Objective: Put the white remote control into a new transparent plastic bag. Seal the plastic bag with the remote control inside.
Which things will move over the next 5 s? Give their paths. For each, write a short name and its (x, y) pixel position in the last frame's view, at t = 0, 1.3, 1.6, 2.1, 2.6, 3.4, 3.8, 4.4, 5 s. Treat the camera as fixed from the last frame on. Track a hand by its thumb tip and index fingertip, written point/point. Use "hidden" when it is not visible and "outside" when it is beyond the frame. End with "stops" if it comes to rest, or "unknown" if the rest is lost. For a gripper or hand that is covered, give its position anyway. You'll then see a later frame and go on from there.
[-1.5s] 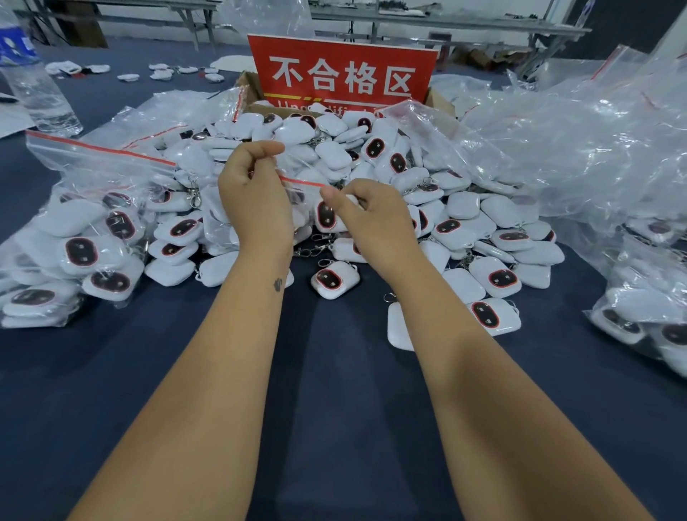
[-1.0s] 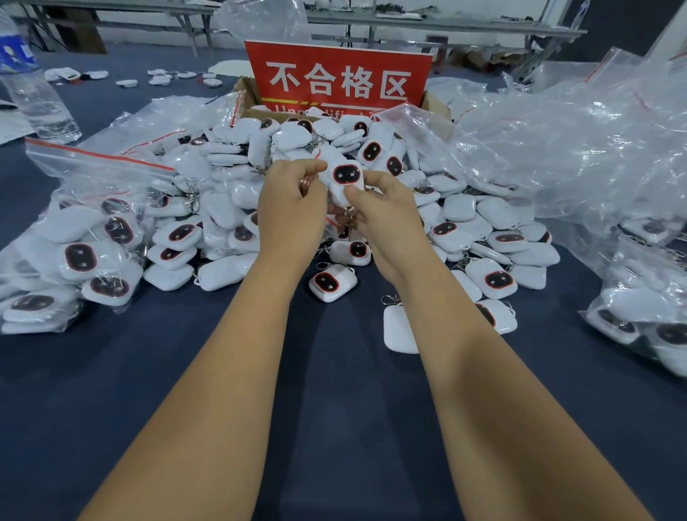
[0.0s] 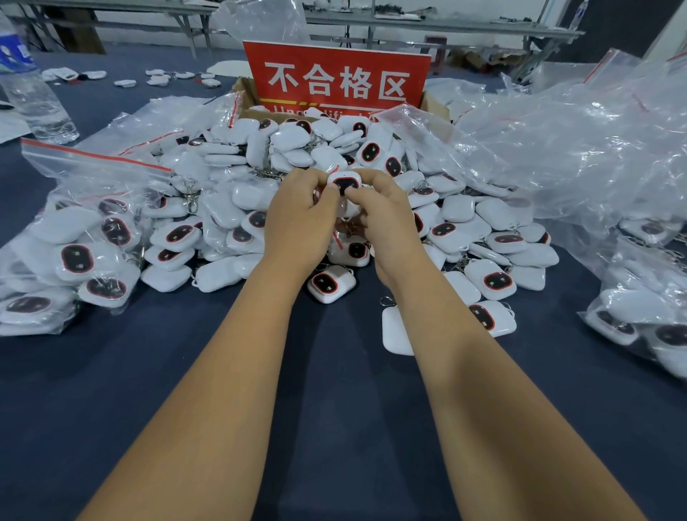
clear zip bag full of remotes: (255, 217) (256, 217) (257, 218) (261, 217) (318, 197) (336, 236) stops
white keychain remote: (345, 190) (340, 189) (355, 184) (338, 192) (320, 201) (325, 252) (328, 251) stops
left hand: (329, 186)/(339, 194) (333, 185)/(340, 192) (305, 178)/(328, 172) (299, 170)/(316, 153) (277, 159)/(295, 140) (310, 161)/(336, 167) (305, 165)/(317, 177) (293, 169)/(294, 167) (297, 161)/(306, 169)
right hand: (346, 195)/(340, 180) (346, 192)/(333, 181) (357, 178)/(355, 173) (315, 189)/(308, 189) (367, 166)/(365, 153) (360, 174)/(360, 185) (375, 177)/(375, 180) (380, 180)/(376, 181) (380, 175)/(378, 175)

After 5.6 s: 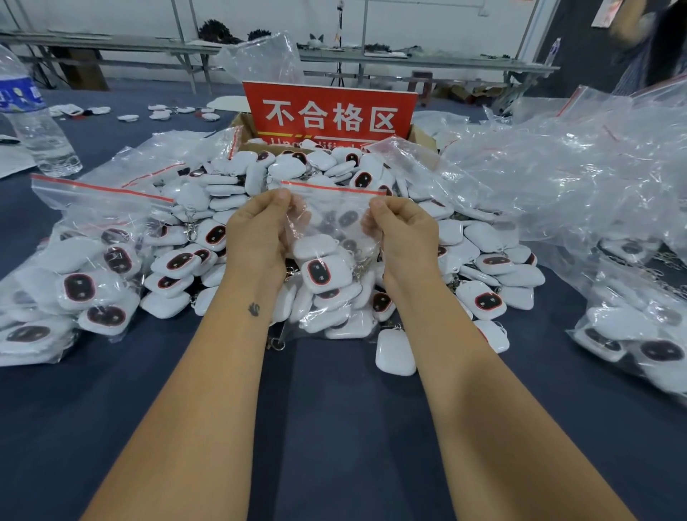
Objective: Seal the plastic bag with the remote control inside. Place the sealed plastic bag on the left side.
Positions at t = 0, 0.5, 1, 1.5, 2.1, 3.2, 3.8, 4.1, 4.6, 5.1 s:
clear zip bag full of remotes: (332, 264) (330, 264) (331, 267) (331, 266) (332, 266) (333, 272) (332, 268) (330, 268) (309, 230) (144, 148)
white keychain remote: (326, 273) (325, 273) (326, 273) (327, 273) (329, 274) (331, 275) (332, 274) (330, 275) (308, 248) hidden
left hand: (288, 197)/(292, 195) (301, 197)/(305, 198) (317, 201)/(322, 205) (309, 190)/(318, 206) (307, 188)/(311, 199) (337, 209)/(341, 210) (299, 189)/(321, 203) (281, 190)/(324, 198) (305, 178)/(308, 197) (143, 133)/(70, 97)
right hand: (372, 207)/(371, 206) (360, 205)/(358, 208) (350, 206)/(350, 207) (353, 207)/(349, 209) (348, 207)/(347, 212) (339, 210)/(341, 209) (359, 205)/(350, 207) (357, 196)/(339, 209) (326, 193)/(312, 205) (219, 159)/(221, 155)

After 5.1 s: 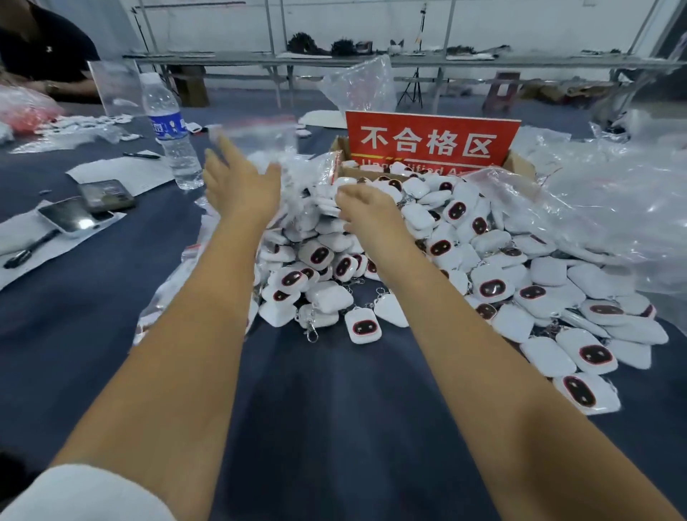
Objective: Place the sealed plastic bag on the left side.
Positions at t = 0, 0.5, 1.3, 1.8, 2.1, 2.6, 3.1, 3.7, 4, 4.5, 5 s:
clear zip bag full of remotes: (268, 177) (255, 196) stops
clear zip bag with red strip: (515, 201) (533, 198) (437, 224) (453, 224) (455, 227) (438, 245) (435, 240) (427, 217) (380, 187) (386, 197) (392, 212)
white keychain remote: hidden hidden (438, 307) (438, 307) (438, 307) (438, 307) (438, 307) (438, 307) (411, 291) (432, 277) (448, 246)
left hand: (272, 167)/(222, 138) (438, 249)/(449, 235) (459, 231)/(419, 213) (440, 219)/(426, 174) (432, 230)/(393, 195) (382, 222)/(342, 196) (437, 243)/(437, 219) (393, 246)/(406, 213) (366, 239)/(366, 185) (388, 252)/(392, 203) (421, 258)/(438, 258)
right hand: (336, 194)/(334, 188) (506, 232)/(506, 211) (442, 267)/(442, 244) (467, 233)/(459, 226) (467, 258)/(467, 236) (479, 255)/(468, 250) (460, 252)/(453, 252) (450, 243)/(451, 238) (411, 298)/(409, 269) (431, 277)/(422, 270) (448, 248)/(447, 247)

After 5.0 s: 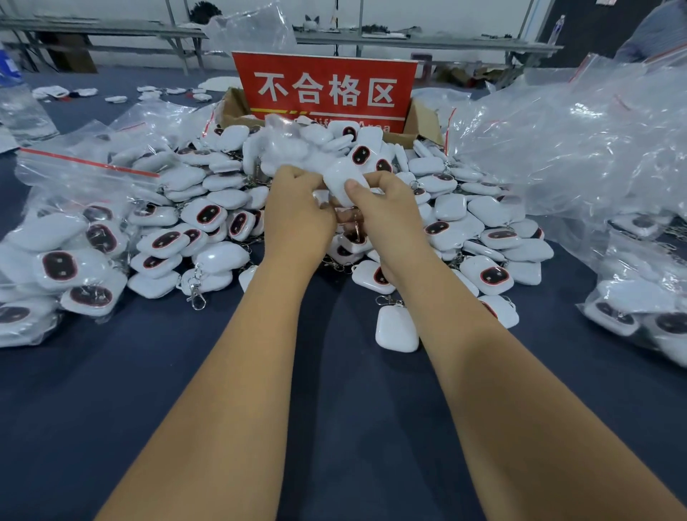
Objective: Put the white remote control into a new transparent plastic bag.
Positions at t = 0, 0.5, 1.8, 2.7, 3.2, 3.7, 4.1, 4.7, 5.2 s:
clear zip bag with red strip: (286, 153) (291, 154) (302, 158) (302, 155) (301, 154) (293, 155) (295, 156) (305, 174) (282, 187)
white keychain remote: (345, 180) (335, 191) (347, 191) (346, 193) (343, 192) (339, 181) (352, 187) (374, 153) (330, 179)
left hand: (322, 202)/(340, 199) (320, 175)/(333, 170) (334, 192)/(350, 201) (340, 187)/(353, 193) (339, 190)/(348, 186) (330, 179)/(333, 182) (340, 189)/(341, 178) (330, 184)/(331, 181) (302, 175)/(313, 183)
right hand: (347, 185)/(347, 186) (335, 206)/(348, 184) (347, 205)/(347, 183) (348, 188)/(339, 180) (345, 192)/(335, 181) (346, 203)/(346, 175) (361, 193)/(358, 175) (364, 177)/(377, 163) (343, 186)/(344, 179)

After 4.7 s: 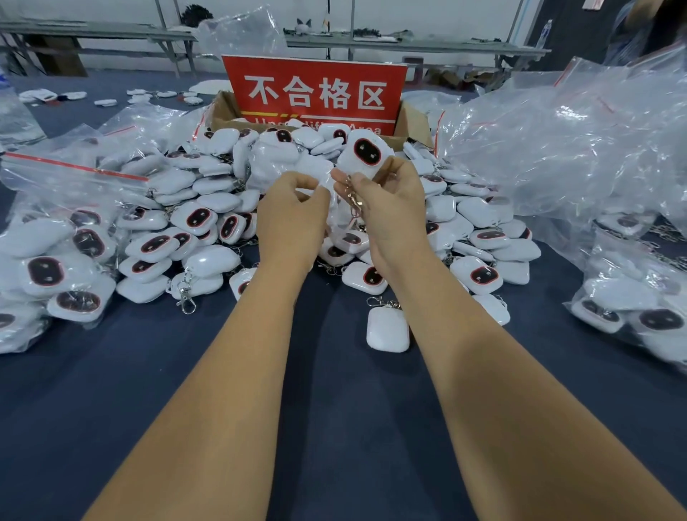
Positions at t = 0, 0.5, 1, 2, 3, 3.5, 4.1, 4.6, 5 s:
clear zip bag with red strip: (295, 177) (272, 190) (259, 153) (248, 212) (253, 208) stops
white keychain remote: (363, 156) (320, 182) (290, 201) (237, 234) (252, 232) stops
white keychain remote: hidden hidden (335, 208) (335, 209) (337, 192) (334, 193) (338, 197) (336, 194) (332, 195)
left hand: (320, 187)/(321, 183) (292, 178)/(303, 186) (225, 146)/(232, 147) (306, 204)/(319, 194) (324, 196)/(325, 216) (327, 192)/(330, 218) (333, 195)/(339, 207) (330, 192)/(337, 207) (327, 192)/(330, 206)
right hand: (354, 179)/(367, 165) (333, 189)/(334, 181) (370, 190)/(355, 174) (348, 219)/(344, 190) (334, 209)/(330, 188) (334, 208)/(322, 192) (344, 189)/(335, 195) (338, 195)/(328, 196) (336, 211)/(320, 198)

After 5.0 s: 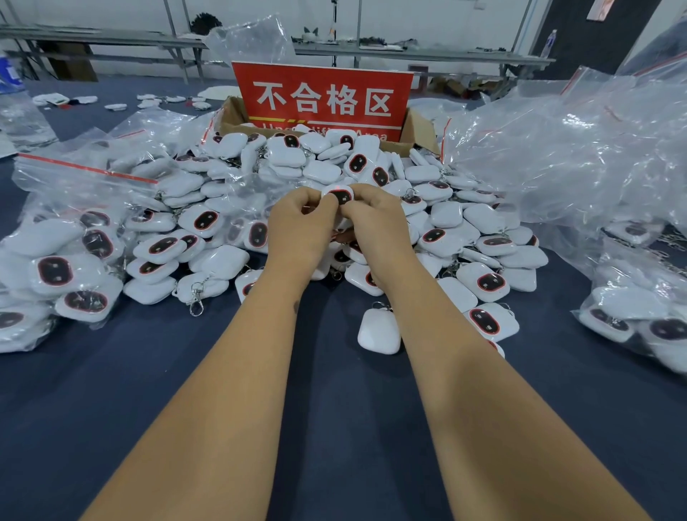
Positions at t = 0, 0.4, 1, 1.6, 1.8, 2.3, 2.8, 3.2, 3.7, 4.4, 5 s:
clear zip bag with red strip: (259, 209) (259, 211) (259, 213) (260, 217) (256, 215) (262, 177) (252, 215) (242, 207) (253, 214) (259, 214) (259, 214)
white keychain remote: (257, 235) (257, 236) (256, 237) (244, 234) (239, 233) (244, 236) (249, 239) (234, 240) (256, 243) stops
white keychain remote: (339, 200) (347, 199) (352, 190) (336, 196) hidden hidden hidden hidden hidden (265, 219) (265, 219)
white keychain remote: hidden hidden hidden hidden hidden (311, 239) (328, 231) (342, 198) stops
left hand: (333, 197)/(336, 210) (320, 213)/(341, 197) (321, 202)/(321, 179) (314, 175)/(317, 159) (322, 188)/(337, 172) (246, 180)/(257, 159) (304, 205)/(326, 192) (291, 217)/(292, 179) (313, 201)/(336, 191) (335, 202)/(346, 208) (337, 201)/(341, 206)
right hand: (342, 215)/(327, 203) (349, 204)/(343, 193) (352, 200)/(348, 182) (321, 207)/(324, 192) (335, 202)/(342, 196) (307, 238)/(289, 227) (329, 239)/(323, 218) (344, 212)/(345, 185) (332, 210)/(334, 192) (338, 215)/(337, 191) (344, 208)/(333, 192)

